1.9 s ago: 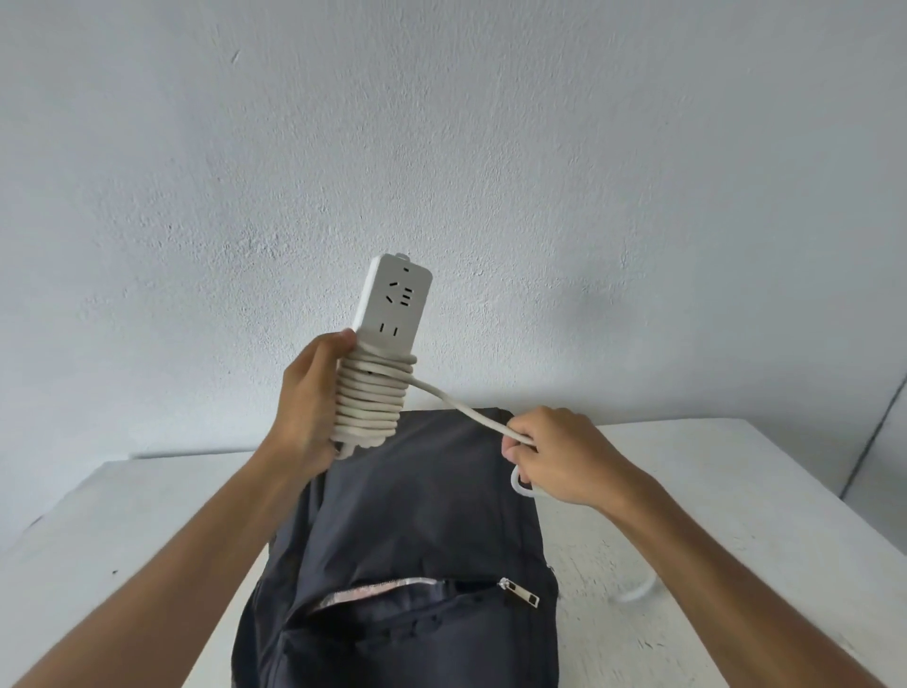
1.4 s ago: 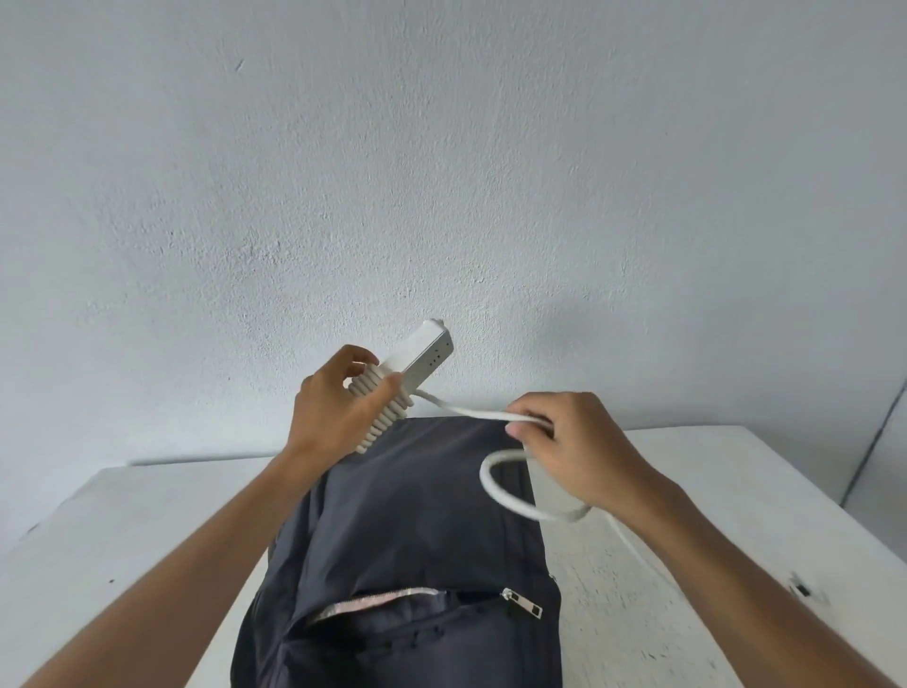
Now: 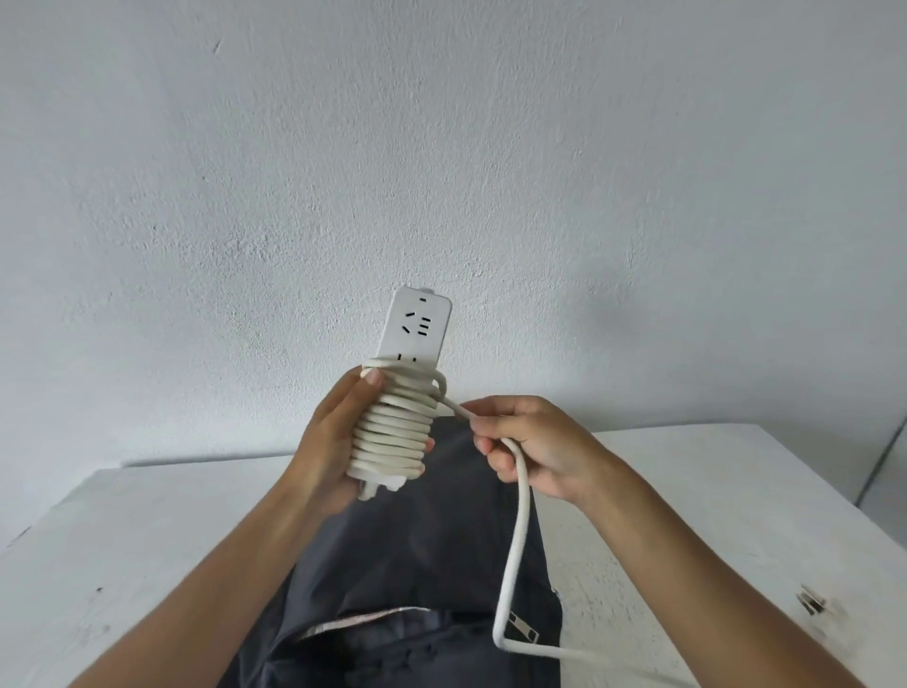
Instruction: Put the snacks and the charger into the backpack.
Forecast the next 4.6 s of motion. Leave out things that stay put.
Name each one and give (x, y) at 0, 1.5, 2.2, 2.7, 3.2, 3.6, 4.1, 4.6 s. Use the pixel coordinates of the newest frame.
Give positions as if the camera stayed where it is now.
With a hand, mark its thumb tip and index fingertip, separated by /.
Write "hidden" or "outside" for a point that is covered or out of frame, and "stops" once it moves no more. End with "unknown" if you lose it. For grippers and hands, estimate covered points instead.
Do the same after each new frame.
white power strip with cord: (401, 393) (431, 442) (411, 430) (420, 424) (448, 417) (498, 464) (411, 410) (425, 434)
left hand: (391, 368)/(411, 382) (441, 390)/(461, 434) (431, 393)/(439, 428) (449, 405)/(430, 405) (476, 433)/(467, 375) (500, 456)/(496, 337) (427, 387)/(406, 383) (441, 422)/(422, 409)
right hand: (469, 428)/(455, 422) (487, 444)/(467, 424) (507, 461)/(475, 450) (494, 471)/(488, 483) (503, 482)/(467, 469) (513, 393)/(517, 392) (493, 465)/(482, 457) (488, 467)/(530, 495)

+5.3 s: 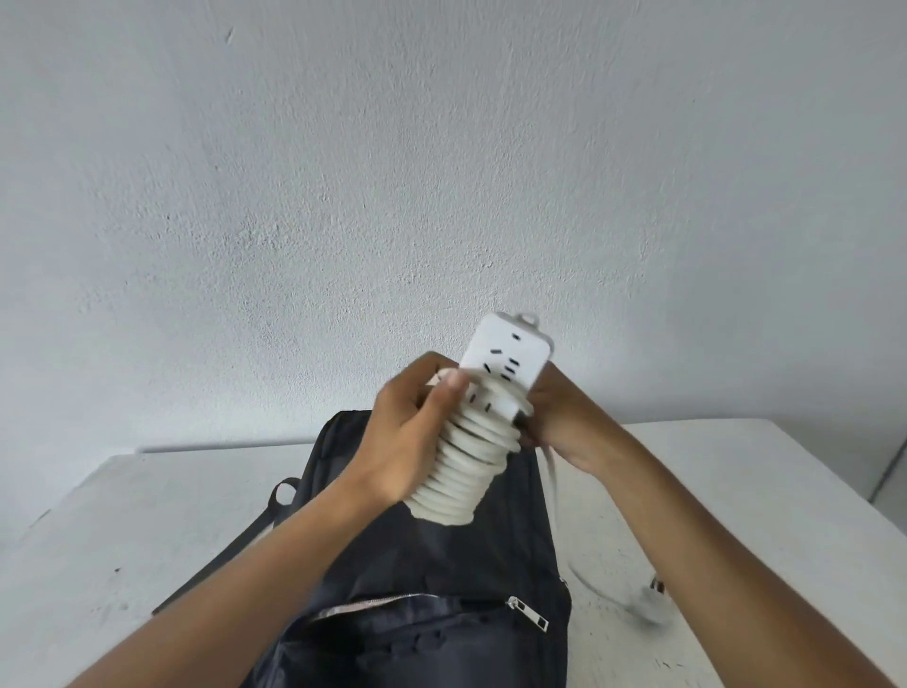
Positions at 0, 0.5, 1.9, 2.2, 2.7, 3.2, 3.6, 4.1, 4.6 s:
white power strip with cord: (478, 420) (442, 427) (490, 471) (455, 446) (423, 456) (430, 486) (438, 533) (440, 554) (474, 571)
black backpack: (422, 573) (422, 573) (422, 573) (422, 573) (422, 573) (422, 573) (422, 573) (422, 573) (379, 604)
left hand: (464, 369)/(468, 397) (425, 366)/(434, 403) (488, 469)/(473, 359) (420, 374)/(453, 401) (403, 390)/(448, 439) (433, 416)/(439, 439) (461, 464)/(463, 483) (430, 484)/(460, 489) outside
right hand: (497, 403)/(492, 410) (485, 421)/(483, 405) (505, 384)/(516, 379) (503, 438)/(482, 443) (494, 472)/(465, 432) (511, 473)/(490, 466) (480, 491)/(502, 415) (457, 468)/(428, 487) (513, 491)/(479, 500)

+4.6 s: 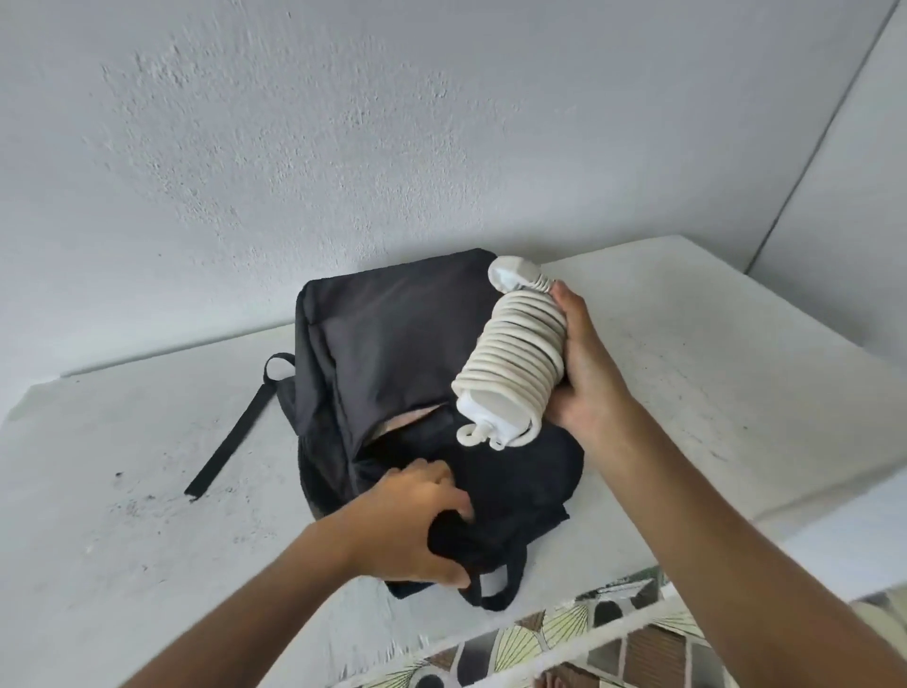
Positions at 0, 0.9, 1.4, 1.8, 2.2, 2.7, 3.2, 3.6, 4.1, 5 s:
white power strip with cord: (514, 357) (512, 434) (417, 388) (381, 372) (369, 371) (373, 400) hidden hidden hidden hidden
black backpack: (425, 414) (395, 442) (410, 423) (417, 395) (418, 395) (412, 442) (424, 421) (443, 413) (472, 403) (457, 408)
left hand: (468, 569)/(469, 526) (398, 234)/(381, 258) (409, 164)/(399, 189) (431, 157)/(422, 181) (436, 174)/(427, 200) (419, 281)/(411, 304) (468, 542)/(452, 560) (544, 415)/(541, 413) (543, 361)/(550, 369) (520, 423)/(529, 415)
right hand: (547, 278)/(503, 306) (524, 336)/(471, 375) (442, 323)/(434, 355) (349, 303)/(378, 329) (356, 334)/(365, 338) (397, 415)/(382, 392) (526, 394)/(503, 398) (537, 388)/(531, 384) (563, 367)/(553, 366) (550, 417)/(534, 397)

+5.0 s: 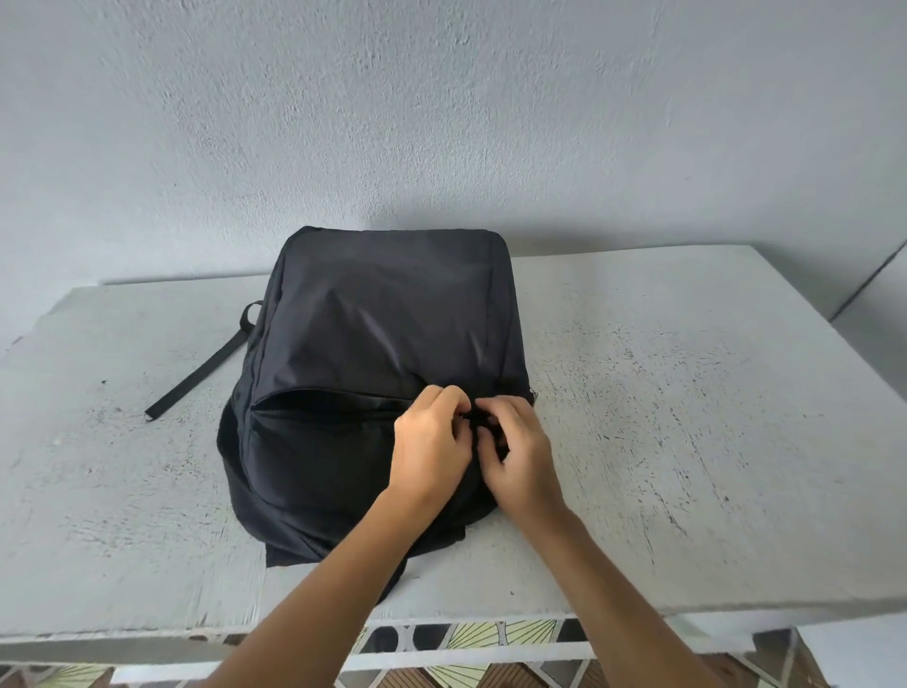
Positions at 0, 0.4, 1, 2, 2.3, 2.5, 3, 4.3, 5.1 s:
black backpack: (377, 394) (381, 396) (388, 396) (368, 389) (354, 392) (338, 413) (293, 438) (306, 427) (343, 407)
left hand: (456, 424)/(464, 418) (445, 410)/(459, 406) (228, 409)/(252, 407) (512, 396)/(542, 378) (511, 406)/(544, 381) (485, 443)/(512, 442) (306, 550)/(298, 537) (218, 554)/(213, 561) (220, 369)/(237, 344)
right hand: (487, 425)/(479, 400) (477, 407)/(475, 395) (474, 416)/(475, 408) (564, 448)/(559, 442) (417, 610)/(425, 627) (349, 603)/(368, 630) (295, 547)/(311, 575) (269, 558)/(274, 553) (324, 604)/(337, 521)

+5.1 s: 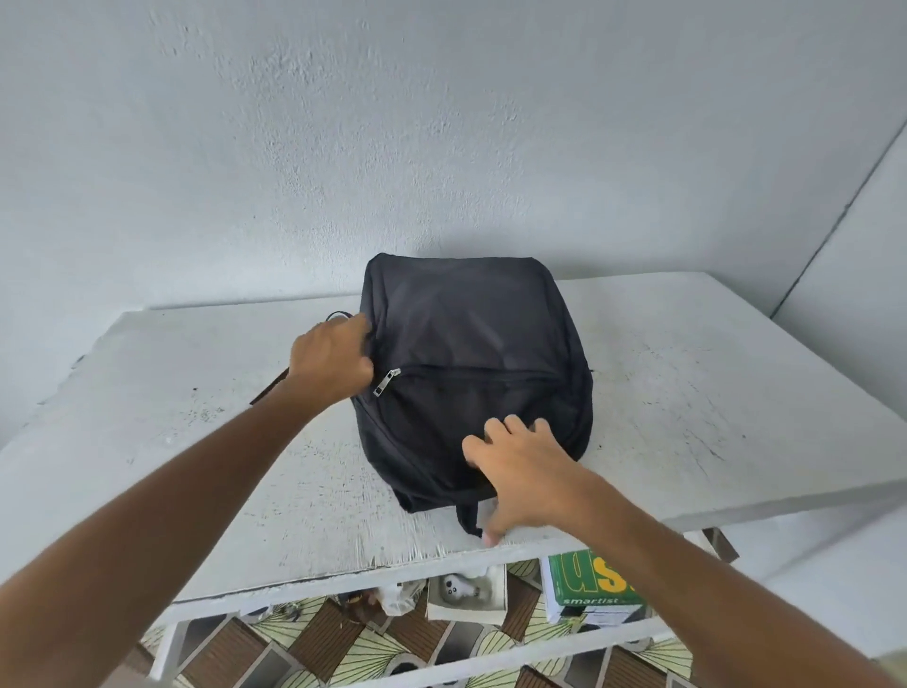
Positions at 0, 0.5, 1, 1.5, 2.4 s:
black backpack: (472, 377) (440, 314) (419, 263) (407, 257) (447, 205)
left hand: (354, 357)/(363, 338) (342, 256)/(338, 245) (337, 193)/(342, 171) (311, 215)/(304, 212) (368, 147)/(365, 150)
right hand: (486, 529)/(480, 467) (443, 278)/(442, 286) outside (480, 110)/(526, 41) (519, 139)/(528, 167)

